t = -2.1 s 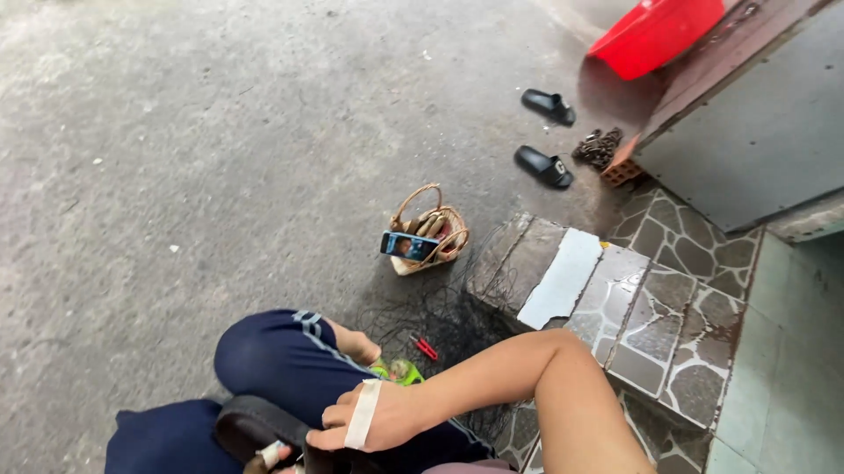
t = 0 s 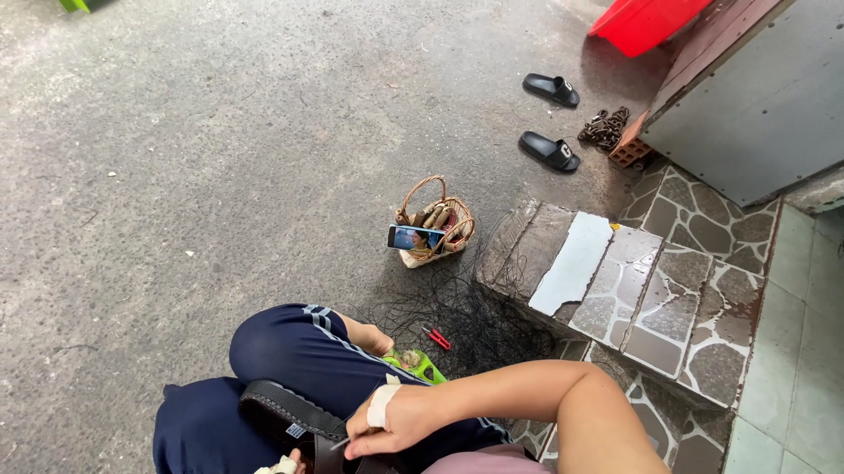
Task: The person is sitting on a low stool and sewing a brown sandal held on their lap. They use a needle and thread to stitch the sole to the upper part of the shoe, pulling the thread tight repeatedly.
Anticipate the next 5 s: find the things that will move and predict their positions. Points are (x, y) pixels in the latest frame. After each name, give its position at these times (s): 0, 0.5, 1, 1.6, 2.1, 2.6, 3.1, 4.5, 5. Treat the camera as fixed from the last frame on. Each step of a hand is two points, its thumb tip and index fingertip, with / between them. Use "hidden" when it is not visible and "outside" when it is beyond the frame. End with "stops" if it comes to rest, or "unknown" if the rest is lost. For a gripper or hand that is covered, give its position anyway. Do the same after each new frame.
brown sandal: (310, 432) (308, 453) (330, 447) (318, 443) (317, 444) (316, 446) (311, 446) (310, 438) (320, 438)
wooden-handled stitching awl: (351, 437) (360, 433) (357, 430) (354, 427) (347, 428) (345, 426) hidden (346, 469) (361, 405)
dark sewing thread: hidden hidden (353, 391) (269, 467) outside outside outside (348, 410) (332, 418)
right hand: (353, 450)/(362, 450) (363, 448)/(367, 448) (414, 258)/(400, 237) (335, 424)/(315, 423) (329, 422)/(304, 425) (337, 438)/(310, 424) (345, 422)/(315, 433) (361, 461)/(342, 469) (360, 413)/(336, 412)

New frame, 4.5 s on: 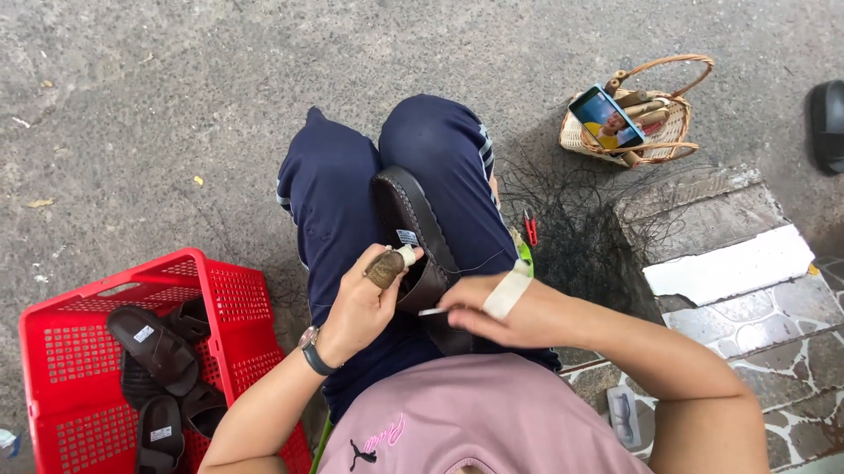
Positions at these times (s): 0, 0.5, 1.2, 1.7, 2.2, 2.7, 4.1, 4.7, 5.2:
wooden-handled stitching awl: (442, 311) (500, 279) (759, 208) (453, 278) (464, 254) (474, 247) (439, 256) hidden hidden
dark sewing thread: (475, 267) (458, 263) (356, 269) (351, 260) (346, 253) (323, 247) (399, 276) (407, 274) (480, 261)
left hand: (407, 264)/(413, 264) (408, 266)/(410, 264) (186, 267)/(169, 247) (378, 300)/(397, 282) (300, 226)/(283, 211) (443, 290)/(408, 243) (376, 288)/(382, 275) (400, 291)/(397, 276) (398, 297)/(409, 285)
right hand: (460, 316)/(437, 307) (491, 283)/(474, 266) (803, 175)/(802, 120) (450, 263)/(419, 247) (460, 264)/(429, 257) (459, 264)/(433, 257) (451, 269)/(436, 248) (464, 282)/(442, 255) (504, 314)/(452, 306)

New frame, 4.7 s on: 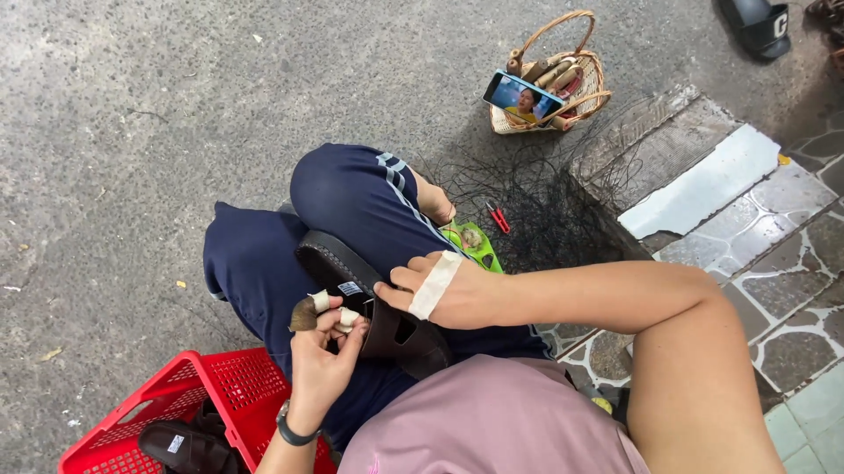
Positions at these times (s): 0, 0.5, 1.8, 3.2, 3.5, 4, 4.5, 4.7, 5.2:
brown sandal: (372, 303) (374, 299) (376, 297) (379, 300) (375, 299) (388, 292) (382, 295) (388, 295) (376, 297)
wooden-handled stitching awl: hidden hidden (410, 297) (404, 273) (402, 271) (398, 280) (394, 289) (388, 292) (423, 270)
dark sewing thread: (365, 309) (421, 277) (340, 327) (317, 317) (271, 333) (295, 329) (286, 334) (297, 328) (391, 290)
left hand: (363, 328)/(356, 315) (357, 335)/(363, 321) (344, 337)/(354, 342) (163, 372)/(113, 374) (361, 344)/(332, 310) (406, 308)/(363, 278) (357, 328)/(363, 317) (371, 307)/(365, 293) (336, 307)/(329, 289)
right hand: (408, 302)/(378, 285) (454, 320)/(405, 327) (404, 294)/(384, 283) (417, 281)/(381, 278) (414, 277)/(385, 285) (414, 277)/(378, 279) (411, 285)/(387, 281) (404, 289)/(379, 285) (446, 277)/(415, 270)

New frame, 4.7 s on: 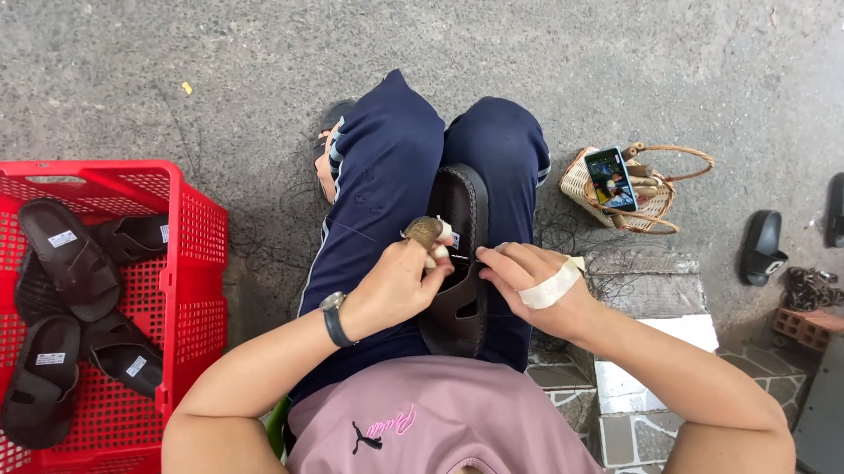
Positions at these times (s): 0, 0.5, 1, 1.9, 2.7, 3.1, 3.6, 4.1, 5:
brown sandal: (458, 259) (457, 256) (458, 241) (469, 251) (466, 255) (467, 253) (460, 254) stops
wooden-handled stitching awl: (477, 261) (531, 265) (482, 268) hidden (503, 277) (498, 285) (521, 246) (511, 255) (504, 252)
dark sewing thread: (359, 233) (485, 265) (409, 267) (424, 233) (374, 227) (347, 224) (360, 197) (387, 187) (381, 182)
left hand: (450, 263)/(449, 246) (425, 242)/(436, 223) (418, 288)/(424, 236) (392, 224)/(400, 186) (470, 265)/(430, 249) (452, 253)/(446, 237) (426, 263)/(439, 224) (473, 272)/(465, 219) (469, 274)/(461, 225)
right hand: (493, 268)/(478, 249) (549, 285)/(523, 260) (481, 279)/(462, 266) (717, 214)/(710, 195) (491, 250)/(481, 225) (491, 279)/(493, 250) (514, 257)/(482, 237) (512, 254)/(480, 240) (512, 249)/(468, 239)

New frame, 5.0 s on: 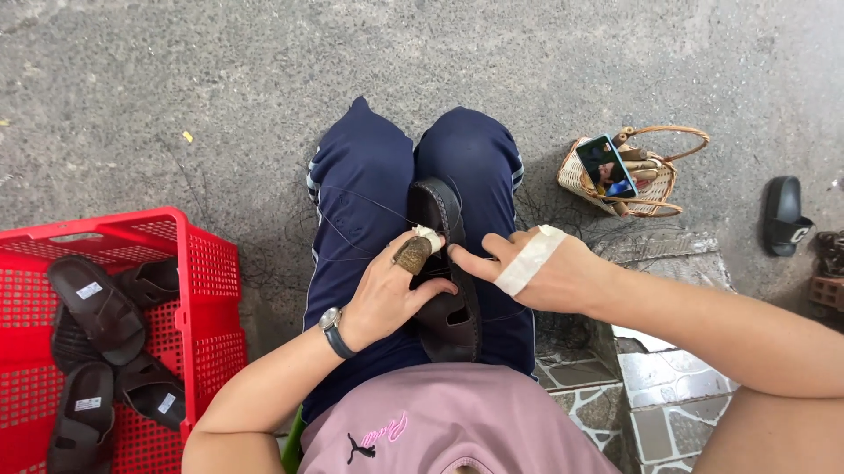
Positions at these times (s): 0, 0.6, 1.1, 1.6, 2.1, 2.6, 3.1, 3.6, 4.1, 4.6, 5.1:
brown sandal: (443, 269) (441, 273) (444, 270) (449, 266) (463, 260) (455, 260) (441, 258) (435, 253) (426, 242) stops
wooden-handled stitching awl: (489, 259) (476, 262) (466, 265) (507, 260) (521, 250) (824, 379) (685, 303) (480, 304) (479, 292) (478, 285) (477, 282)
dark sewing thread: (369, 204) (381, 205) (379, 187) (379, 179) (397, 160) (503, 270) (378, 219) (526, 290) hidden hidden hidden
left hand: (457, 284)/(444, 237) (451, 287)/(424, 263) (428, 274)/(424, 256) (470, 268)/(459, 239) (482, 283)/(476, 228) (457, 260)/(458, 245) (0, 208)/outside (424, 252)/(412, 196) (463, 231)/(446, 172) stops
right hand: (497, 256)/(453, 250) (474, 268)/(438, 246) (475, 269)/(456, 255) (516, 274)/(473, 252) (512, 259)/(503, 232) outside (728, 280)/(719, 274) (461, 316)/(460, 303) (457, 297)/(457, 295) (459, 291)/(456, 287) (457, 291)/(454, 283)

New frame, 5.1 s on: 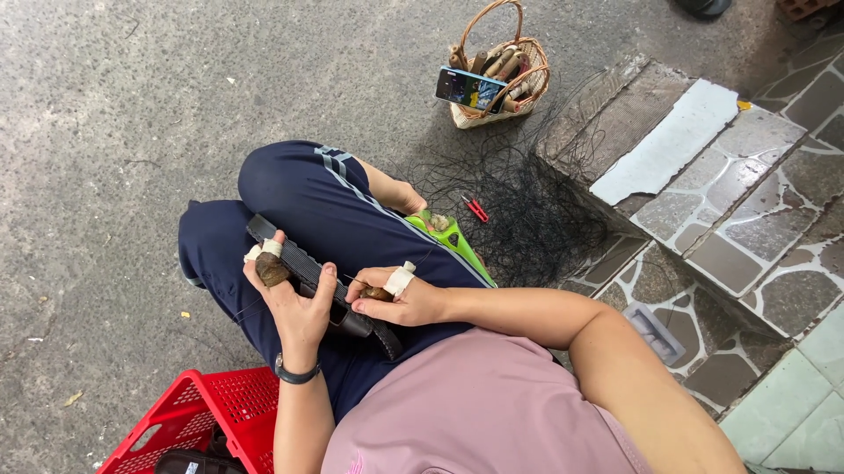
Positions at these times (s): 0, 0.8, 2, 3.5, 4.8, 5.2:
wooden-handled stitching awl: (372, 291) (373, 291) (374, 293) (374, 292) (456, 207) hidden
right hand: (356, 310)/(354, 305) (354, 311)/(353, 307) (355, 312)/(352, 307) (355, 311)/(352, 306) (452, 211)/(446, 202) (455, 217)/(452, 217)

